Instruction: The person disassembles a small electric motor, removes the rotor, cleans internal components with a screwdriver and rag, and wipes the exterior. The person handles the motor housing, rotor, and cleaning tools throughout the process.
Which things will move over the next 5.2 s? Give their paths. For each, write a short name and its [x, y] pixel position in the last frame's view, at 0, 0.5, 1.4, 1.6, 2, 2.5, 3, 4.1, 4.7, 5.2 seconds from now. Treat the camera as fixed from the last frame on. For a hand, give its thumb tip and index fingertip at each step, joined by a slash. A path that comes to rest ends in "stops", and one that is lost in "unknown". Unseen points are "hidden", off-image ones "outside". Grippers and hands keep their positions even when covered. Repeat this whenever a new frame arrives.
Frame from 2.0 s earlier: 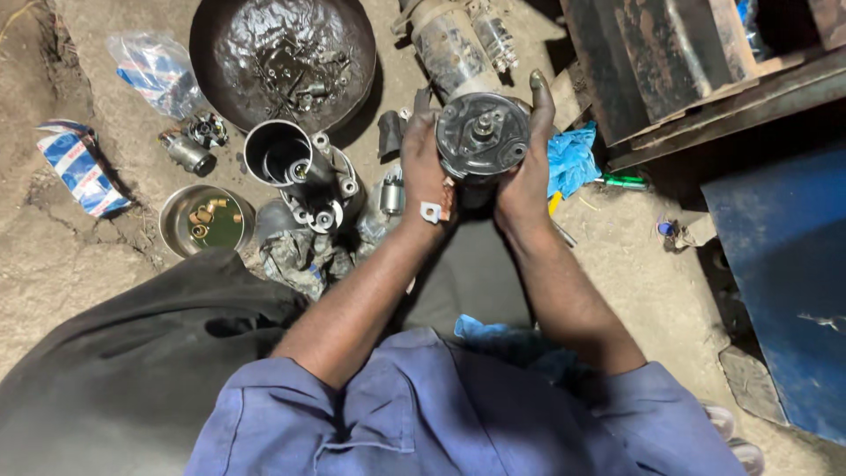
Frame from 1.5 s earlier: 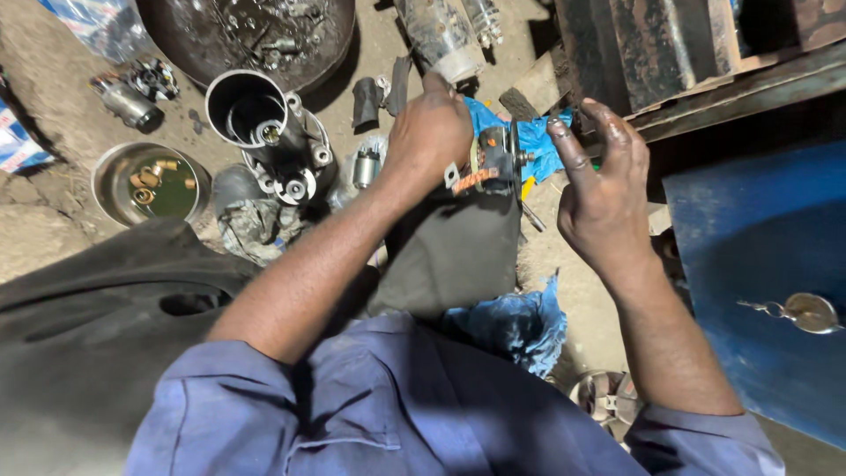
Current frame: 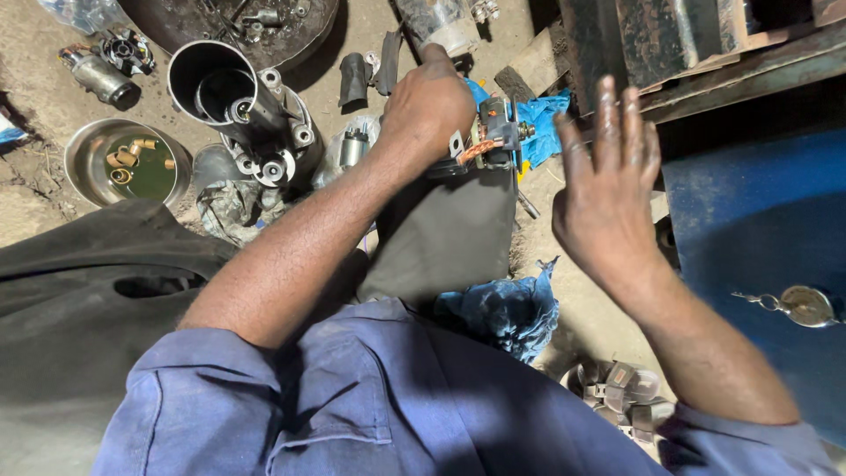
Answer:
motor rotor with round black end plate: [486, 135] [493, 139] [492, 140] [484, 133] [443, 57] [440, 60] [464, 67] [553, 157] [546, 155] [541, 157]
left hand: [450, 82]/[432, 66] [456, 85]/[441, 69] [458, 81]/[444, 69] [442, 75]/[432, 70] [408, 18]/[420, 17] outside outside/[427, 0] [564, 91]/[545, 87] [538, 136]/[517, 128] [535, 151]/[522, 136]
right hand: [576, 185]/[554, 119] [573, 176]/[552, 121] [579, 173]/[541, 140] [553, 174]/[587, 112] [456, 139]/[501, 58] [416, 128]/[453, 40] [425, 139]/[523, 24] [568, 164]/[627, 99] [546, 166]/[644, 79] [542, 170]/[643, 83]

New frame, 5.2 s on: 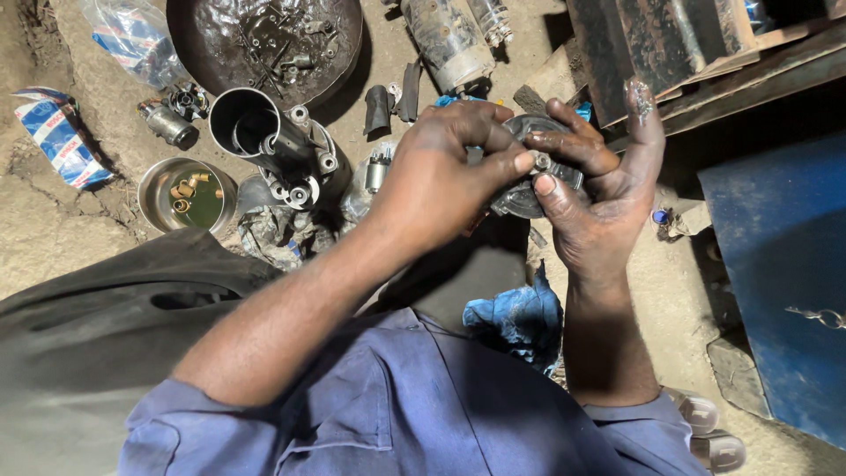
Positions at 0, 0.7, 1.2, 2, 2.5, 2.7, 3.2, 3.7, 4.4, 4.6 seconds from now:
motor rotor with round black end plate: [535, 169] [517, 171] [526, 169] [467, 95] [507, 122] [512, 126] [412, 181] [370, 219] [547, 98] [579, 174]
blue cloth rag: [518, 321] [518, 321] [518, 321] [607, 259] [488, 278] [511, 293] [485, 295] [490, 292] [478, 342] [478, 342]
left hand: [528, 164]/[517, 151] [521, 182]/[512, 120] [503, 223]/[511, 134] [479, 144]/[451, 67] [498, 168]/[468, 85] [506, 175]/[471, 88] [420, 212]/[397, 171] [382, 245]/[353, 212] outside [302, 86]/[291, 79]
right hand: [535, 181]/[633, 94] [545, 165]/[629, 90] [574, 159]/[653, 99] [636, 240]/[636, 228] [521, 276]/[518, 236] [540, 306]/[528, 281] [491, 313]/[492, 301] [528, 284]/[532, 256] [512, 147]/[530, 93] [555, 221]/[581, 159]

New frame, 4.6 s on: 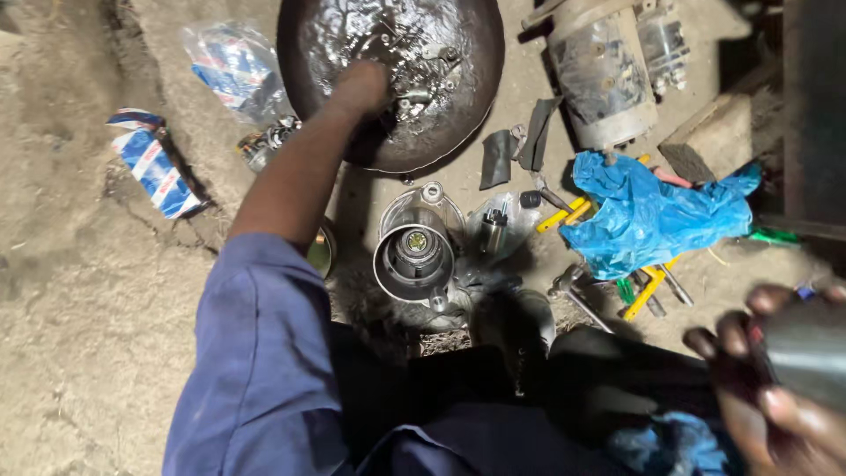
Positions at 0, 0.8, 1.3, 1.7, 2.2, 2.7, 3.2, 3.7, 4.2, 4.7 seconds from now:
motor rotor with round black end plate: [806, 350] [787, 457] outside [720, 460] [629, 435] [640, 437] [635, 434] [627, 426] [647, 461] [665, 461]
small flanged metal cap: hidden [340, 29] [388, 246] [502, 418] outside outside outside outside [628, 421] [649, 417]
left hand: [393, 96]/[381, 85] [320, 12]/[351, 13] [365, 256]/[402, 228] [488, 431]/[507, 388] outside outside outside outside outside/[645, 451] outside/[662, 463]
right hand: [767, 408]/[804, 321] outside/[805, 414] outside [598, 464]/[701, 421] [592, 422]/[665, 391] [605, 412]/[667, 382] [592, 417]/[663, 388] [584, 403]/[646, 378] [570, 411]/[657, 366] [580, 407]/[647, 348]

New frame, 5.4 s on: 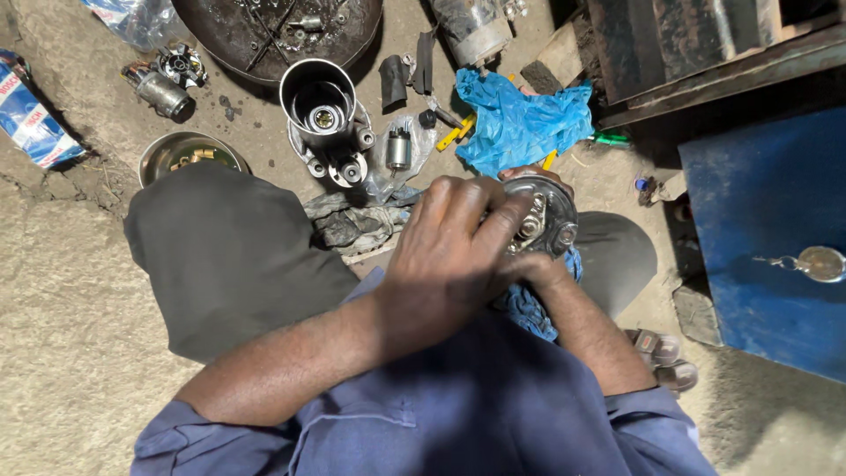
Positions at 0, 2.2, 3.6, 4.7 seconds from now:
motor rotor with round black end plate: [539, 221] hidden [488, 296] [448, 309]
small flanged metal cap: [530, 225] hidden [484, 298] [440, 313]
left hand: [537, 268]/[523, 189] [239, 12]/[232, 17] [493, 298]/[500, 275] [447, 314]/[469, 292]
right hand: [474, 233]/[506, 179] [605, 281]/[645, 246] [458, 297]/[504, 250] [434, 316]/[457, 264]

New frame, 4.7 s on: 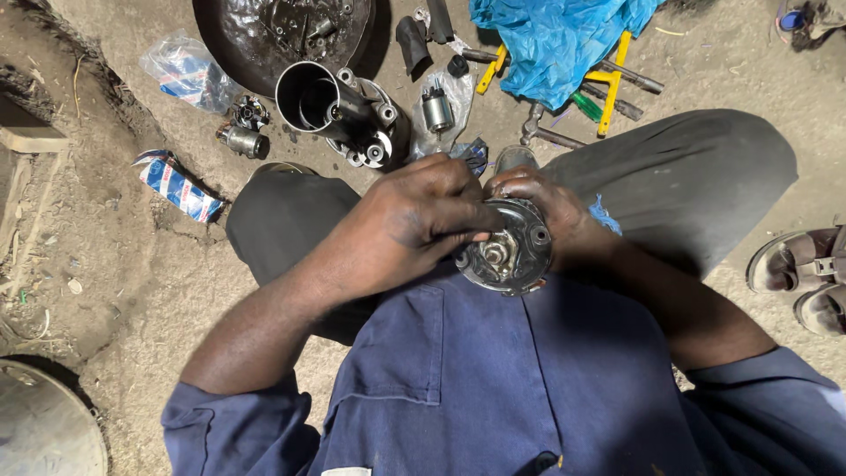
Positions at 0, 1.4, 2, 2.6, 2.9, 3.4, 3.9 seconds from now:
small flanged metal cap: [498, 251] [494, 260] [493, 264] stops
left hand: [479, 247]/[493, 219] [482, 250]/[474, 223] [477, 256]/[487, 231] [476, 253]/[479, 229] [474, 257]/[485, 228] [467, 265]/[477, 228] [461, 262]/[474, 230]
right hand: [498, 257]/[499, 196] [493, 257]/[491, 205] [491, 259]/[488, 209] stops

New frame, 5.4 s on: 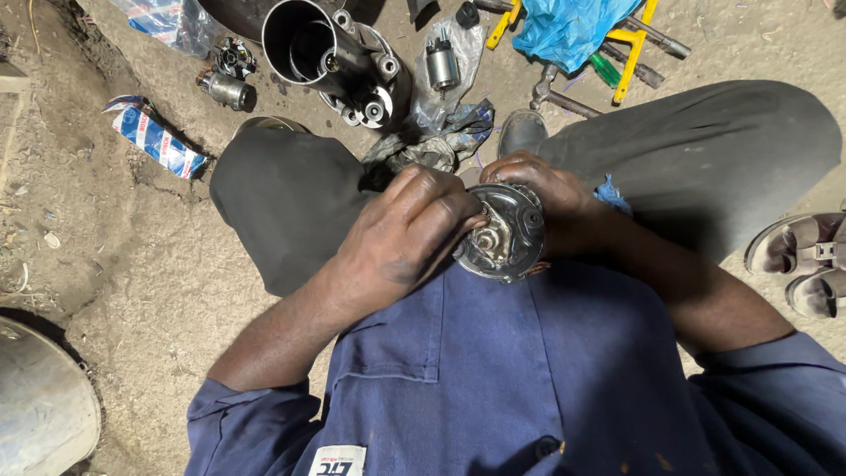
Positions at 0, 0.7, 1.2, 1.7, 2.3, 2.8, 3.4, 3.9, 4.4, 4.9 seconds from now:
motor rotor with round black end plate: [501, 233] [500, 234] [501, 234] [504, 233] [501, 233] [499, 229] [498, 233] [501, 226] [510, 227] [543, 211]
small flanged metal cap: [489, 239] [488, 242] [490, 240] [494, 239] [490, 240] [486, 235] [485, 239] [490, 234] [499, 229] [537, 216]
left hand: [475, 230]/[483, 198] [457, 237]/[474, 201] [460, 234]/[482, 200] [463, 239]/[489, 207] [464, 246]/[479, 201] [456, 231]/[471, 192] [469, 229]/[470, 194] [463, 230]/[479, 192] [467, 222]/[481, 186] [425, 194]/[429, 141]
right hand: [499, 246]/[493, 181] [503, 258]/[492, 184] [497, 243]/[495, 185] [504, 248]/[495, 185] [505, 251]/[496, 186] [502, 243]/[493, 187] [504, 250]/[495, 187] [505, 241]/[497, 186] [516, 247]/[498, 191] [542, 244]/[525, 171]

